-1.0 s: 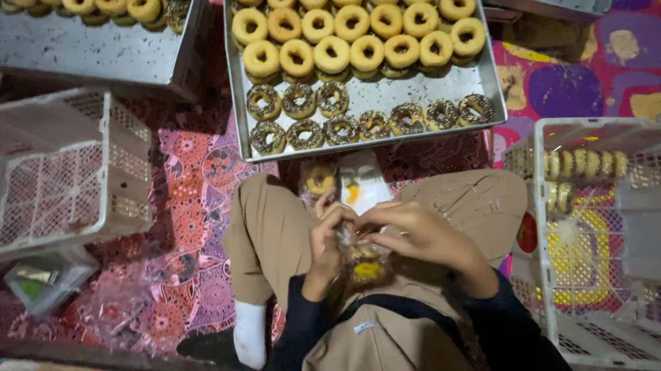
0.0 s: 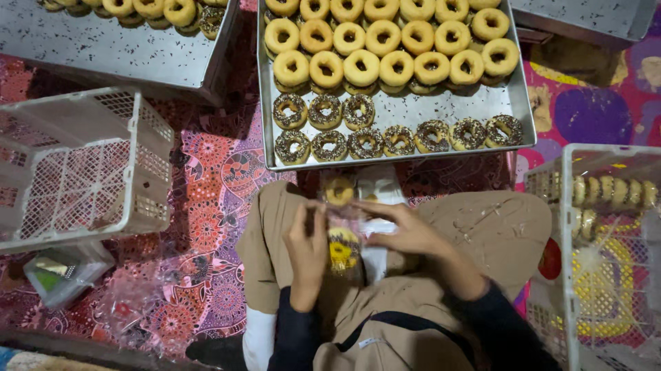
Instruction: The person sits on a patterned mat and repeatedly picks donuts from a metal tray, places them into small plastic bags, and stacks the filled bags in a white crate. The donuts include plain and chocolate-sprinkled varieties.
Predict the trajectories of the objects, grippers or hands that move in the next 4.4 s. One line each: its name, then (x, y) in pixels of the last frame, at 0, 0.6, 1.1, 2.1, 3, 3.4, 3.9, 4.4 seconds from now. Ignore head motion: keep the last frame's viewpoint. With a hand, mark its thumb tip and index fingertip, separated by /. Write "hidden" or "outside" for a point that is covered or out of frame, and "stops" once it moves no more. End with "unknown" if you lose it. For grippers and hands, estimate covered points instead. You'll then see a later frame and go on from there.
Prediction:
bagged sprinkled donut: (343, 250) (333, 203) (336, 199) (387, 290) hidden hidden hidden hidden
stack of bagged donuts: (339, 192) (339, 192) (337, 209) (380, 258) (636, 228) stops
left hand: (317, 208)/(318, 207) (322, 211)/(313, 214) (342, 190)/(338, 190) (376, 316)/(348, 238) (355, 225)/(341, 216) (356, 226)/(348, 217) (359, 224)/(359, 215) (371, 218)/(356, 204)
right hand: (376, 230)/(372, 210) (342, 214)/(350, 215) (340, 200)/(342, 195) (389, 308)/(384, 247) (615, 202)/outside outside (625, 221)/(640, 230) (416, 224)/(415, 218)

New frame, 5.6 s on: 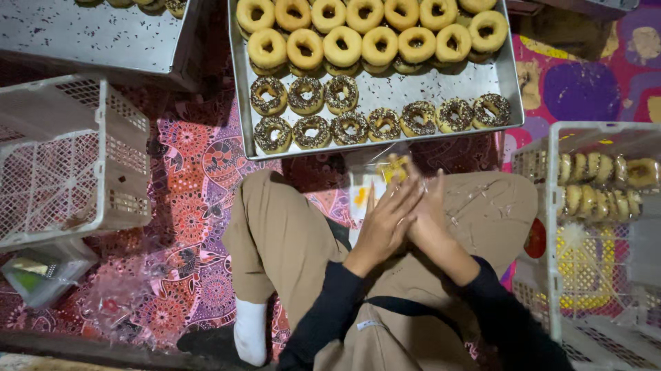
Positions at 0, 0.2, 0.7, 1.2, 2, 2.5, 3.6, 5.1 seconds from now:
chocolate-sprinkled donut: (342, 94) (342, 94) (357, 77) (341, 193) (407, 244) (333, 248) (327, 167) hidden
chocolate-sprinkled donut: (306, 95) (306, 95) (306, 95) (306, 95) (306, 95) (306, 95) (306, 95) (306, 198)
small clear bag with yellow logo: (395, 171) (329, 187) (269, 198) (338, 192) (412, 256) (333, 254) (327, 168) hidden
small clear bag with yellow logo: (364, 194) (364, 194) (364, 194) (364, 194) (364, 194) (364, 194) (369, 173) (294, 197)
left hand: (401, 212)/(403, 190) (309, 179)/(316, 167) (246, 196)/(257, 182) (310, 188)/(317, 158) (403, 277)/(399, 272) (307, 207)/(310, 207) (366, 172)/(363, 172) (272, 201)/(268, 167)
right hand: (395, 199)/(393, 174) (344, 243)/(333, 207) (343, 94)/(365, 72) (355, 221)/(359, 182) (418, 299)/(409, 267) (392, 209)/(389, 178) (370, 192)/(365, 191) (333, 227)/(331, 203)

